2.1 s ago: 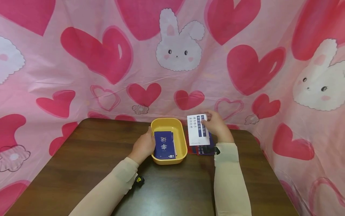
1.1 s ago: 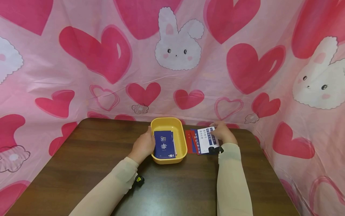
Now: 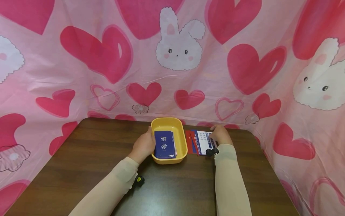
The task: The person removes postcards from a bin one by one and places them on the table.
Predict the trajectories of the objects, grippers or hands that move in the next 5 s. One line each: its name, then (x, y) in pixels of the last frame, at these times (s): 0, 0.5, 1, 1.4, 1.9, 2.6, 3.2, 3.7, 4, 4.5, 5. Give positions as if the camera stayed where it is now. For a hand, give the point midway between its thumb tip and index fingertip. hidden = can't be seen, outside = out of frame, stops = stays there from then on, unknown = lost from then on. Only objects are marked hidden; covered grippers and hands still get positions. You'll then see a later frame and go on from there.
blue postcard with two large characters (幸运): (164, 145) (164, 145) (164, 145) (164, 145) (164, 145) (164, 145) (166, 142) (174, 133) (182, 129) (203, 128) (212, 135)
right hand: (211, 134) (205, 127) (193, 122) (180, 123) (164, 129) (165, 137) (165, 131) (176, 122) (185, 117) (205, 117) (215, 126)

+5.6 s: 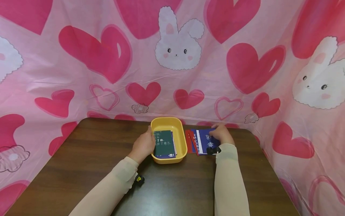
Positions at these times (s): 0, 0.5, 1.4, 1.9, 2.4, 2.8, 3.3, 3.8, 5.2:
dark green postcard: (164, 143) (164, 143) (164, 143) (164, 143) (164, 143) (163, 144) (165, 142) (169, 134) (211, 131)
right hand: (212, 132) (211, 133) (190, 120) (167, 124) (165, 133) (165, 136) (167, 133) (171, 123) (216, 120)

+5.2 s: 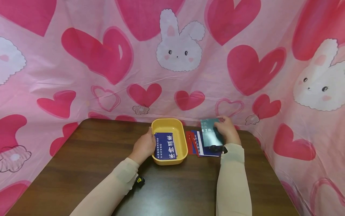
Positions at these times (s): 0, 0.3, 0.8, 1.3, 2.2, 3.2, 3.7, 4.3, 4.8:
dark green postcard: (212, 133) (214, 138) (211, 142) (210, 143) stops
right hand: (216, 121) (218, 129) (216, 134) (216, 136) (208, 122) (167, 131) (164, 136) (165, 136) (167, 130)

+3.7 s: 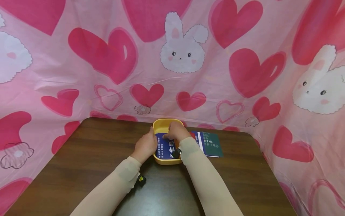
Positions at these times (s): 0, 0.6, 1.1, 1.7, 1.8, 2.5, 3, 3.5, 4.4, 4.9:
blue postcard with bold heading and small text (保持温柔): (166, 146) (166, 146) (171, 142) (177, 137) (177, 137) (196, 127) (214, 133) (215, 141) (210, 144) (213, 145)
right hand: (165, 136) (166, 136) (168, 130) (175, 127) (175, 127) (198, 118) (218, 122) (218, 134) (215, 136) (198, 124)

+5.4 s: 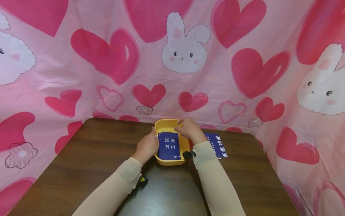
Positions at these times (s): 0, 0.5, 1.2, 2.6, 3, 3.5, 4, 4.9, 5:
blue postcard with four characters (浪漫自由): (169, 146) (169, 146) (170, 144) (210, 129) (220, 133) (221, 142) (219, 144) stops
right hand: (176, 127) (170, 132) (169, 135) (212, 118) (222, 122) (223, 133) (222, 136) (213, 129) (209, 127)

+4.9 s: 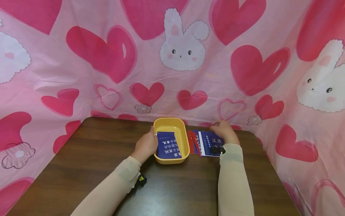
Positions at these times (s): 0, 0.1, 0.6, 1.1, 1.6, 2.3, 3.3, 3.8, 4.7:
blue postcard with several lines of text (生活): (169, 145) (169, 145) (169, 145) (169, 145) (166, 147) (172, 141) (209, 130) (217, 137) (214, 144)
left hand: (154, 131) (153, 131) (153, 131) (153, 131) (153, 131) (153, 131) (155, 138) stops
right hand: (212, 127) (208, 125) (186, 123) (168, 132) (166, 138) (172, 128) (209, 123) (218, 130) (222, 138)

